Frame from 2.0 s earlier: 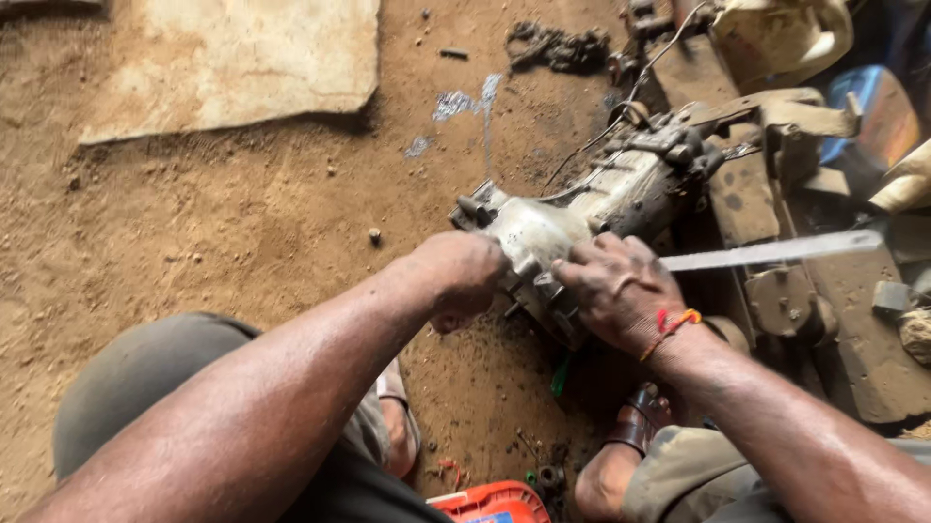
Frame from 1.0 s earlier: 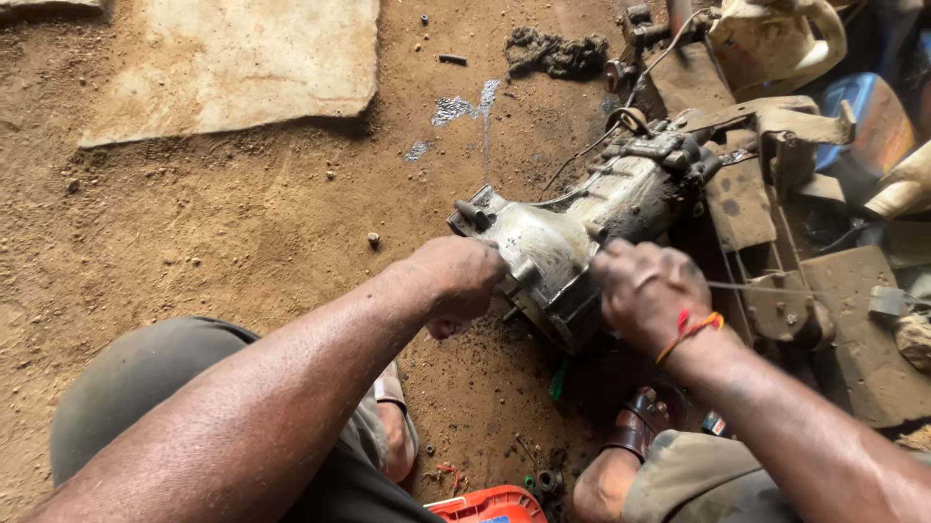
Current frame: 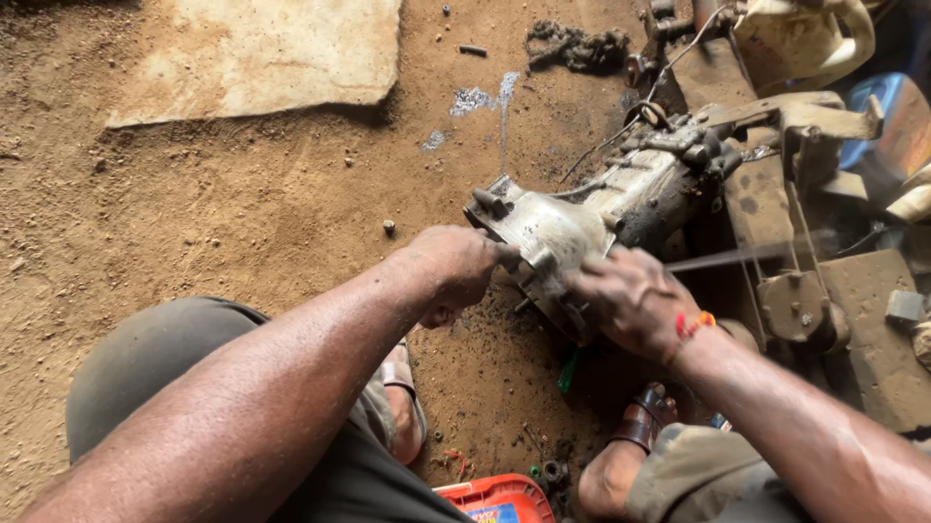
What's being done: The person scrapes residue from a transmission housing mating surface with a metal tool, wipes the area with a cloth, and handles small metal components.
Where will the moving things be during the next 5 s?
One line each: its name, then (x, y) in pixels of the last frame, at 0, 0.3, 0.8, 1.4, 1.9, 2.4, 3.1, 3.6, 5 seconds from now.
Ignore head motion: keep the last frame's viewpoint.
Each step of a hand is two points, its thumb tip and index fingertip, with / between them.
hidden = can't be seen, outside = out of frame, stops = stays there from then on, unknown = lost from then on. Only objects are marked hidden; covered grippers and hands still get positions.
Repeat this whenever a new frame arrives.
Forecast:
flat metal hacksaw blade: (698, 263) (715, 263) (718, 270) (707, 330) (716, 318) (716, 304) (710, 310) hidden (689, 319)
left hand: (464, 274)/(519, 257) (467, 274)/(502, 271) (468, 281)/(508, 268) (461, 293)/(508, 276) (459, 292)/(507, 268) (469, 282)/(516, 273) (465, 287)/(513, 270) (470, 286)/(509, 273) (462, 295)/(453, 298)
right hand: (592, 304)/(563, 285) (610, 288)/(578, 264) (605, 259)/(593, 250) (578, 294)/(569, 291) (596, 292)/(580, 280) (587, 282)/(575, 283) (584, 286)/(574, 282) (566, 276)/(558, 254) (574, 274)/(578, 255)

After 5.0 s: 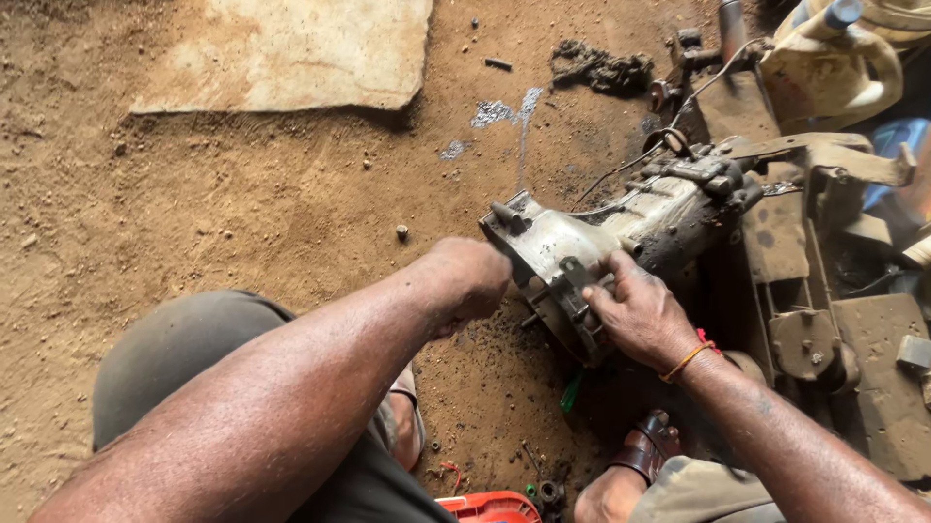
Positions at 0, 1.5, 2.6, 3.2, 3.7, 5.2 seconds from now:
flat metal hacksaw blade: (701, 341) (695, 365) (720, 351) (759, 332) (747, 337) (742, 338)
small pinkish cloth rag: (445, 330) (460, 317) stops
left hand: (475, 302)/(466, 304) (488, 283)/(494, 266) (485, 285)/(483, 284) (488, 285)/(484, 280) (477, 289)/(482, 281) (481, 289)/(478, 282)
right hand: (588, 289)/(593, 269) (574, 316)/(575, 296) (590, 322)/(593, 304) (616, 303)/(619, 288) (610, 296)/(613, 281) (603, 292)/(607, 278)

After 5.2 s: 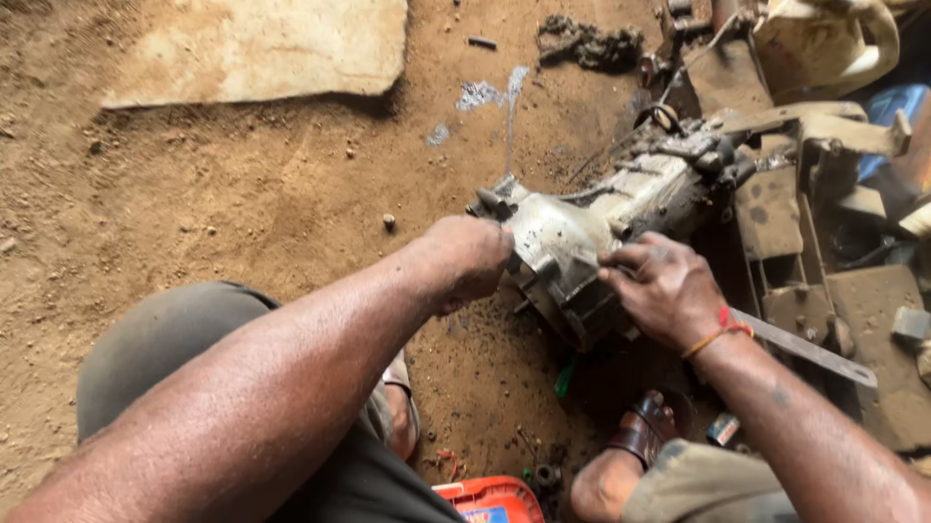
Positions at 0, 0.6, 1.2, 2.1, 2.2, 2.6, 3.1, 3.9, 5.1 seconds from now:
flat metal hacksaw blade: (742, 321) hidden hidden (723, 301) (716, 321) (722, 294) (703, 245) (850, 284) (920, 295)
small pinkish cloth rag: (449, 307) (449, 303) (454, 307) hidden hidden hidden hidden (501, 173) (491, 226)
left hand: (475, 277)/(472, 271) (479, 272)/(476, 271) (478, 270)/(478, 270) (485, 270)/(485, 267) (488, 266)/(486, 267) (485, 274)/(482, 270) (505, 264)/(495, 267) (526, 200)/(517, 192) (583, 223)/(592, 219)
right hand: (600, 278)/(604, 263) (585, 268)/(590, 259) (582, 261)/(589, 249) (597, 247)/(609, 244) (584, 256)/(593, 251) (584, 237)/(598, 242) (575, 234)/(583, 243) (685, 166)/(692, 150) (718, 170)/(724, 159)

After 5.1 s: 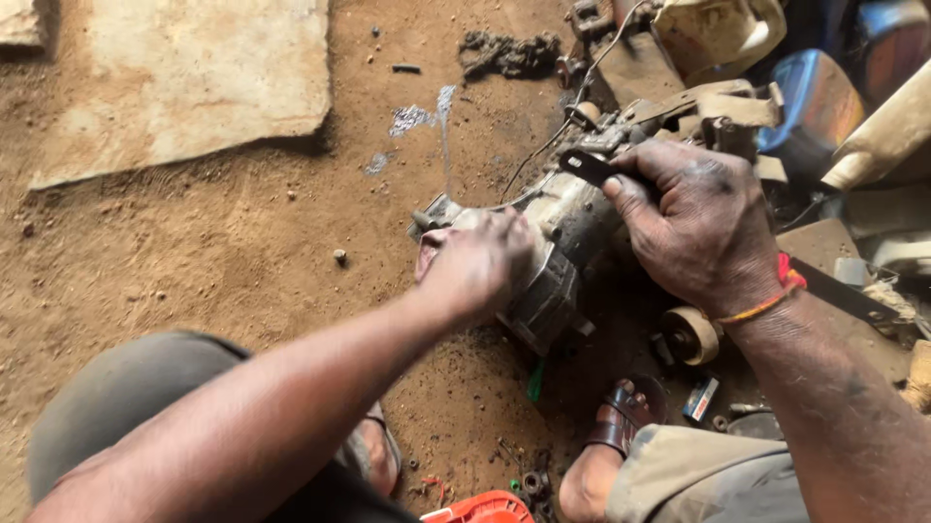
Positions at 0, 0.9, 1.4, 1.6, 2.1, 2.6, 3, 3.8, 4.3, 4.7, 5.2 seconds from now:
flat metal hacksaw blade: (800, 273) (704, 301) (703, 301) (702, 311) (679, 321) (698, 312) (683, 339) (674, 344) (707, 325) (687, 318) (704, 330)
small pinkish cloth rag: (431, 253) (376, 252) hidden hidden hidden hidden hidden hidden hidden hidden hidden
left hand: (517, 238)/(528, 233) (455, 276)/(432, 267) (447, 301)/(437, 286) (449, 296)/(442, 281) (452, 294)/(444, 286) (453, 298)/(449, 287) (449, 298)/(442, 290) (455, 296)/(448, 261) (452, 299)/(456, 255) (457, 305)/(450, 293) (456, 301)/(446, 277)
right hand: (611, 178)/(616, 167) (567, 261)/(575, 252) (568, 258)/(577, 251) (566, 262)/(575, 249) (549, 282)/(561, 277) (552, 277)/(568, 271) (548, 274)/(559, 271) (530, 286)/(543, 285) (568, 274)/(573, 265) (552, 262)/(560, 245) (556, 260)/(563, 248)

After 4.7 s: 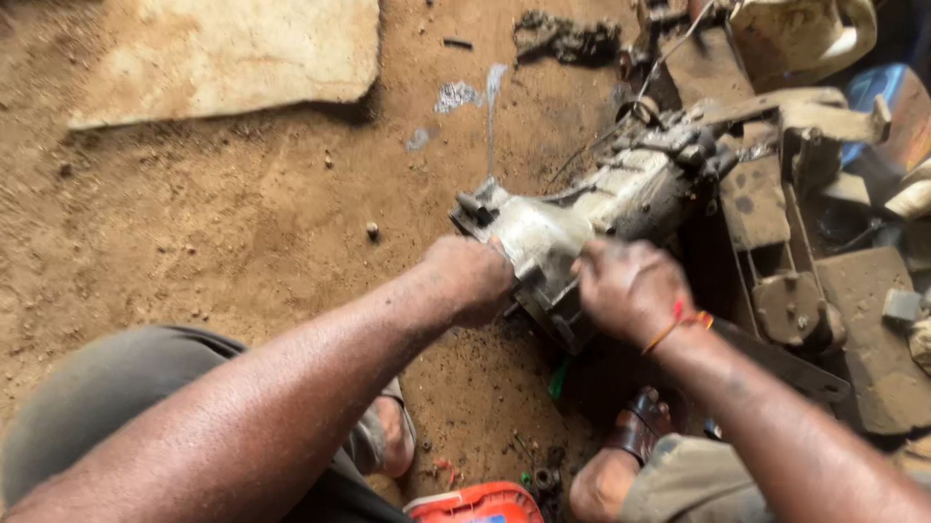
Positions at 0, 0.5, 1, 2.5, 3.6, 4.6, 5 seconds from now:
flat metal hacksaw blade: (724, 331) (743, 346) (762, 303) (732, 319) (725, 245) (747, 266) (740, 280)
left hand: (485, 292)/(479, 279) (485, 288)/(476, 263) (484, 292)/(479, 258) (485, 301)/(477, 286) (488, 298)/(500, 250) stops
right hand: (587, 258)/(596, 241) (592, 257)/(600, 246) (610, 262)/(617, 248) (584, 280)/(568, 271) (585, 253)/(571, 254) (581, 254)/(583, 244) (580, 255)/(581, 249)

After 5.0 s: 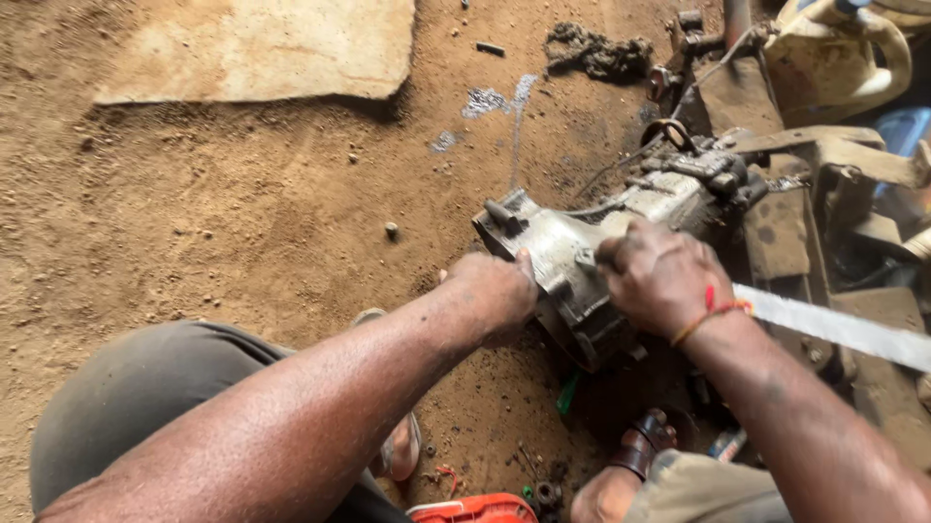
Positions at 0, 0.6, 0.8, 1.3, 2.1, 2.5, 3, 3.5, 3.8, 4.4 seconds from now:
flat metal hacksaw blade: (771, 308) (763, 283) (750, 292) (744, 272) (734, 248) (729, 239) (728, 246) (722, 263) (741, 238) (853, 288)
small pinkish cloth rag: (445, 276) (437, 279) (443, 282) (456, 323) (446, 322) (451, 317) (448, 319) (456, 319) (447, 315) (564, 214)
left hand: (502, 313)/(518, 256) (504, 303)/(514, 253) (528, 282)/(508, 261) (513, 361)/(525, 315) (494, 379)/(494, 368) (493, 379)/(493, 361) (493, 381)/(487, 365) (497, 382)/(492, 366) (494, 373)/(489, 365) (570, 236)/(566, 223)
right hand: (607, 270)/(607, 264) (593, 260)/(599, 258) (590, 256)/(593, 251) (575, 267)/(578, 268) (589, 256)/(570, 257) (589, 258)/(570, 267) (589, 252)/(576, 269) (572, 245)/(564, 259) (596, 256)/(579, 260) (653, 257)/(644, 235)

